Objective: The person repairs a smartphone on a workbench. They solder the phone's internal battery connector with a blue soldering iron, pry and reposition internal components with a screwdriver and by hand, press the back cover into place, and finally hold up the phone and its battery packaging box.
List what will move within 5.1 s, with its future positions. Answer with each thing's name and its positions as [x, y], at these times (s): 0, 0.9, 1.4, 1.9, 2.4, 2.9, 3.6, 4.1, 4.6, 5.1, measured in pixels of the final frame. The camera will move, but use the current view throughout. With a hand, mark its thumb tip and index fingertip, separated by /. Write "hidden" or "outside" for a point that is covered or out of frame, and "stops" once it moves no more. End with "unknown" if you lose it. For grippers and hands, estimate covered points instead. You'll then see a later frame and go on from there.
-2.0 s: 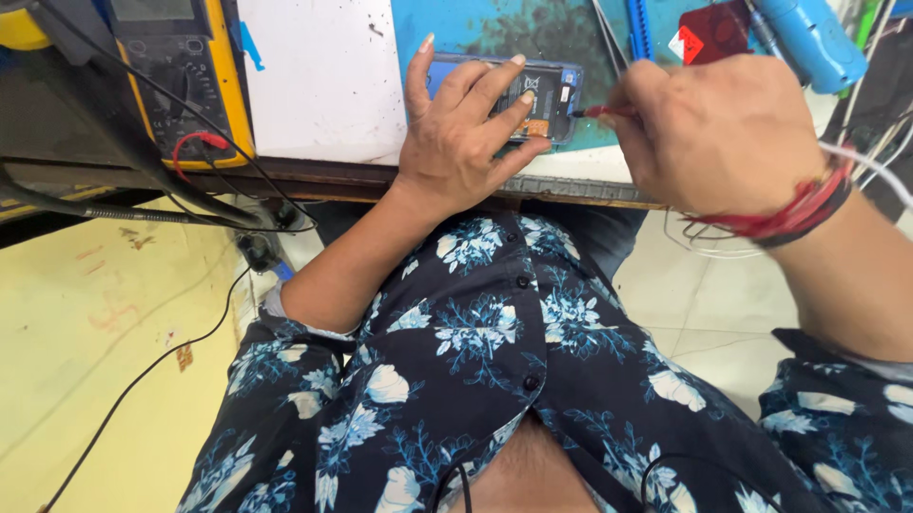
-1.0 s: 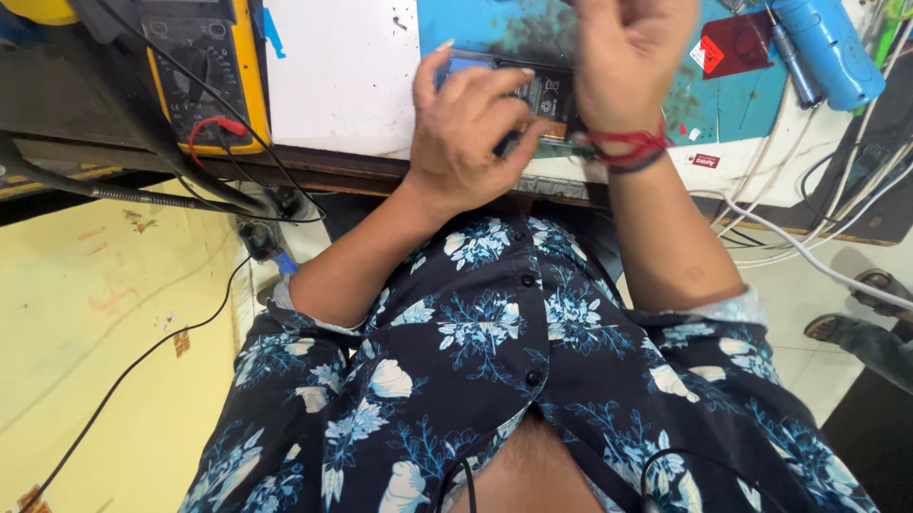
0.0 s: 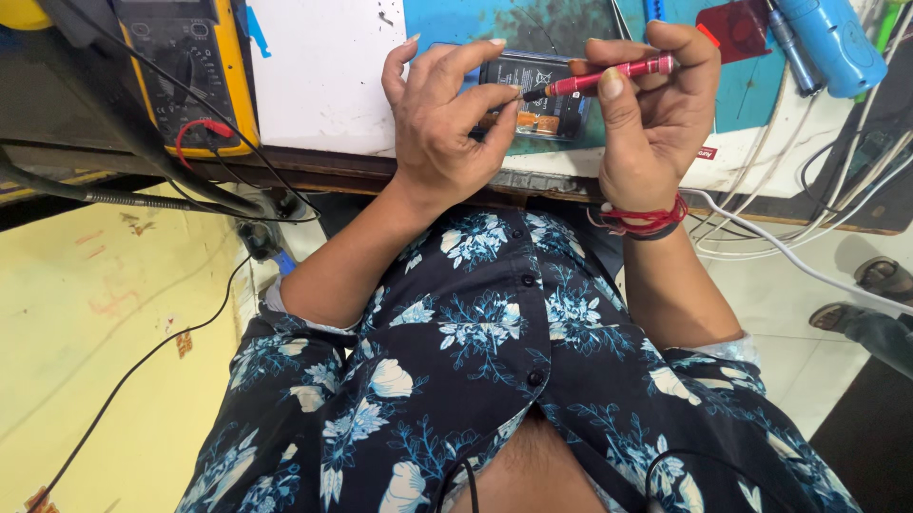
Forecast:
red precision screwdriver: [602, 78] [583, 103] [650, 95] [636, 120] [624, 141] [615, 152] [608, 145] [732, 38] [710, 21] [710, 21]
metal tweezers: [622, 20] [622, 20] [622, 20] [622, 20] [622, 20] [622, 20] [622, 20] [622, 20] [626, 10] [681, 22]
opened blue smartphone: [514, 97] [514, 97] [514, 97] [514, 97] [514, 97] [514, 97] [514, 97] [514, 97] [546, 87] [549, 86]
left hand: [513, 108]/[509, 99] [516, 113]/[516, 98] [547, 145]/[538, 92] [546, 143]/[538, 93] [545, 142]/[539, 90] [545, 136]/[534, 87] [547, 136]/[536, 87] [505, 138]/[480, 34] [499, 139]/[467, 18] [507, 135]/[468, 16]
right hand: [610, 76]/[655, 29] [565, 104]/[598, 62] [645, 95]/[683, 48] [633, 114]/[657, 75] [597, 130]/[624, 107] [600, 150]/[629, 146] [597, 144]/[639, 146] [692, 35]/[704, 29] [645, 58]/[652, 54] [672, 69]/[686, 60]

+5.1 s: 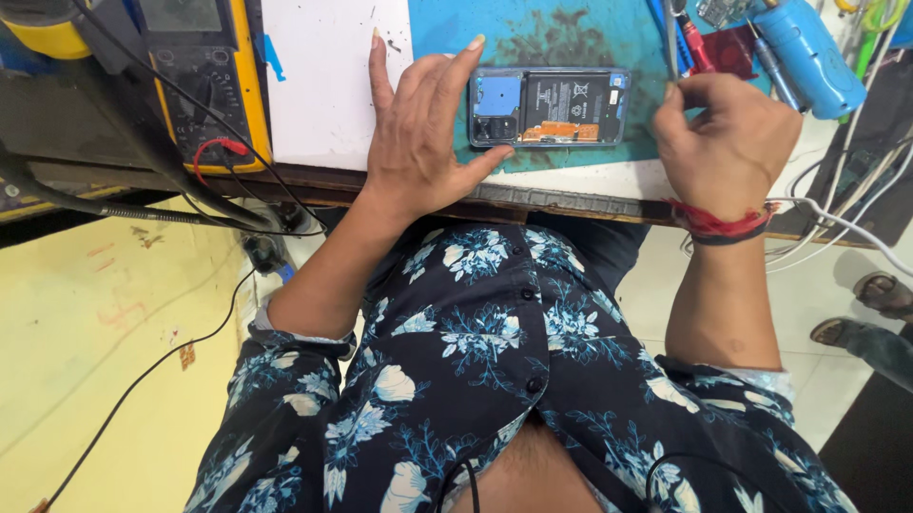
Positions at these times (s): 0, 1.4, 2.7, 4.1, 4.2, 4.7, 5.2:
metal tweezers: [672, 50] [559, 130] [544, 27] stops
blue soldering iron: [809, 58] [809, 58] [797, 53] [602, 152] stops
right hand: [665, 92]/[679, 83] [508, 126]/[504, 119] [777, 90]/[836, 37] [585, 169]/[610, 134] [585, 171]/[610, 137] [590, 174]/[610, 140] [593, 175]/[611, 138]

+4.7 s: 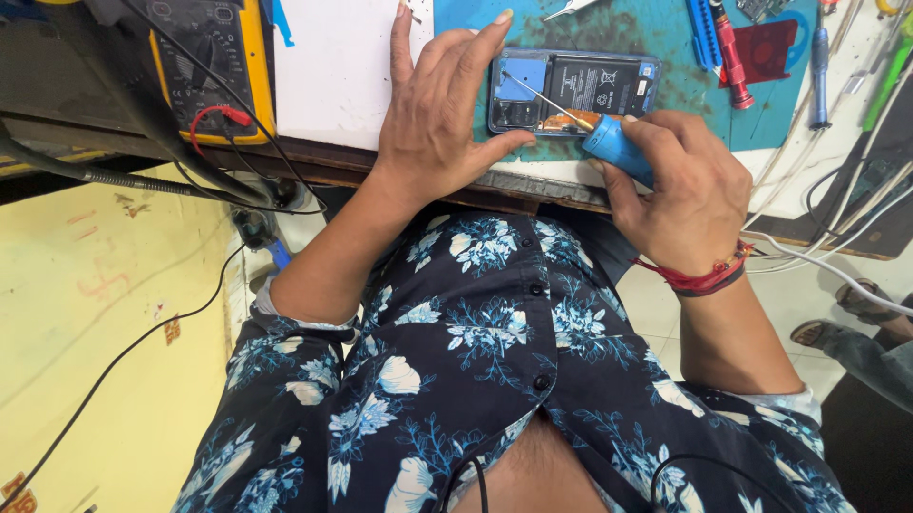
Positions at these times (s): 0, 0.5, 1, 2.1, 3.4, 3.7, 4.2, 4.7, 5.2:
blue soldering iron: [628, 148] [628, 149] [629, 149] [625, 156] [618, 150] [621, 149] [622, 150] [623, 151] [827, 70]
right hand: [604, 166]/[629, 131] [607, 167]/[630, 130] [606, 169]/[632, 131] [608, 178]/[628, 137] [598, 170]/[622, 131] [604, 169]/[625, 130] [601, 169]/[624, 133] [614, 167]/[644, 135] [709, 48]/[716, 18]

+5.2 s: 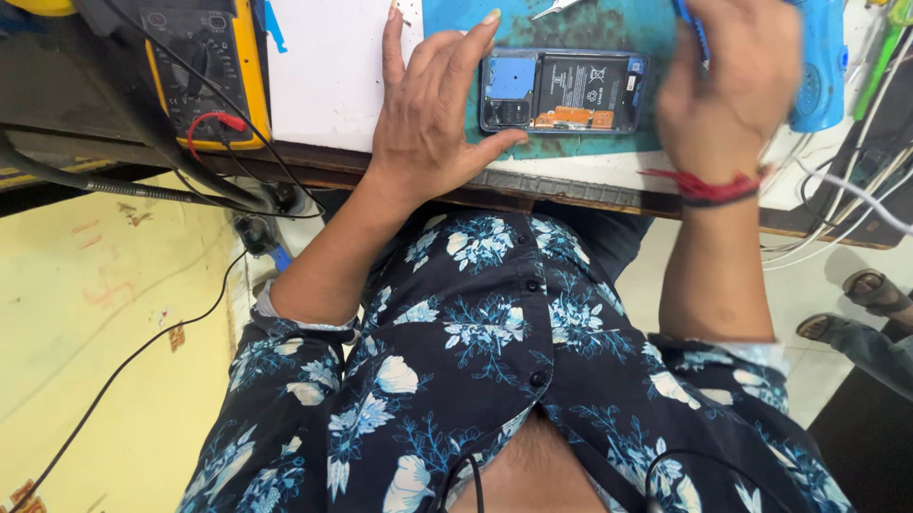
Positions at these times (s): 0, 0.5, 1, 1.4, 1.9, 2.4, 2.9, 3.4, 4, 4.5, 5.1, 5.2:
small white cleaning wad: hidden hidden hidden [520, 80] [507, 93] [506, 90] [500, 76] [500, 78] [493, 81] [495, 85] [498, 57] [495, 71]

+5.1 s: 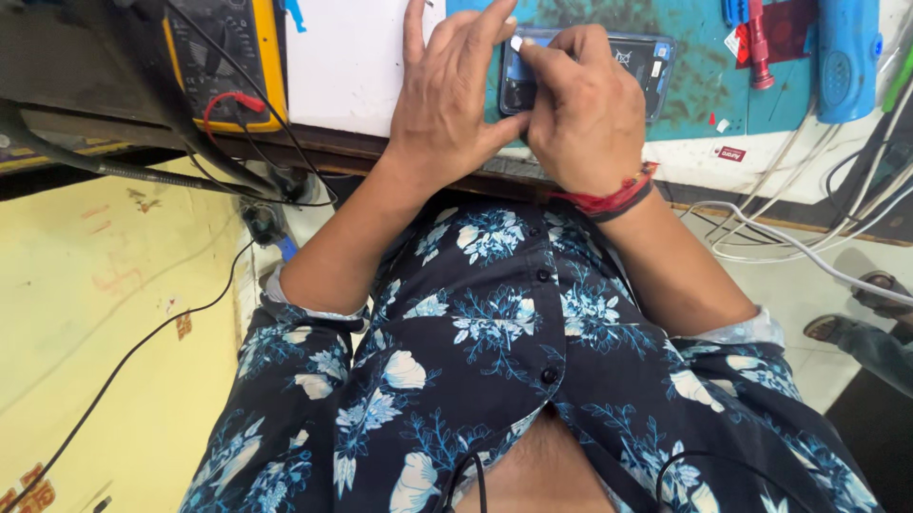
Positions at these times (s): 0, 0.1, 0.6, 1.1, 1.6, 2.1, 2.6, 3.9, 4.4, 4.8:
small white cleaning wad: [516, 43] [513, 58] [518, 45] [518, 46] [521, 42] [517, 54] [517, 62] [515, 58] [518, 56] [530, 40]
right hand: [546, 83]/[525, 53] [544, 84]/[524, 57] [551, 80]/[528, 52] [558, 93]/[531, 59] [552, 99]/[525, 58] [543, 107]/[521, 60] [543, 112]/[522, 68] [542, 110]/[521, 67] [539, 101]/[516, 55] [552, 85]/[532, 42]

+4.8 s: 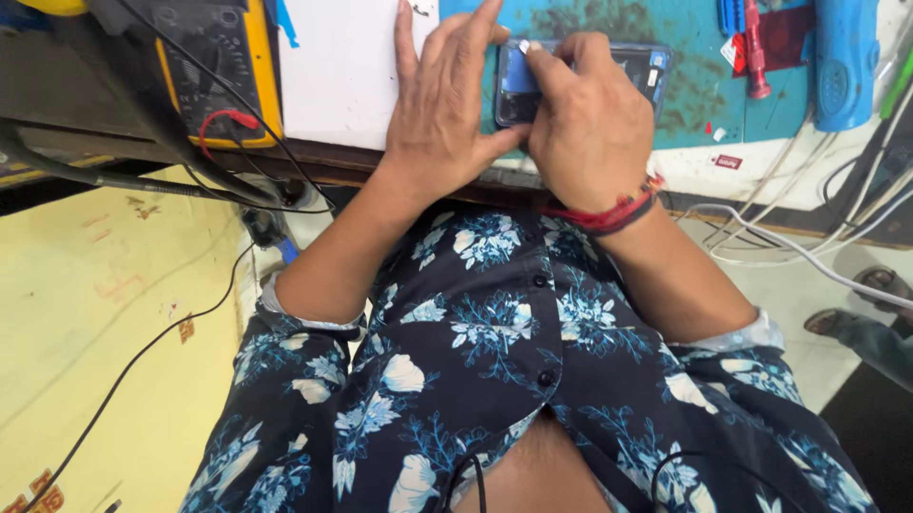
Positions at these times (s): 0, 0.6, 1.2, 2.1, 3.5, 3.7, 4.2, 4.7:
small white cleaning wad: [525, 46] [502, 44] [725, 46] [713, 131] stops
left hand: [526, 134]/outside [524, 134]/outside [456, 104]/[420, 104] [542, 144]/[486, 20] [582, 127]/[532, 13] [585, 170]/[582, 52] [573, 220]/[580, 175] [591, 184]/[579, 87]
right hand: [548, 92]/[527, 49] [536, 93]/[520, 48] [736, 87]/[733, 60] [559, 123]/[630, 34] [582, 110]/[640, 42] [601, 110]/[646, 53] [643, 260]/[632, 259] [906, 355]/[819, 323]

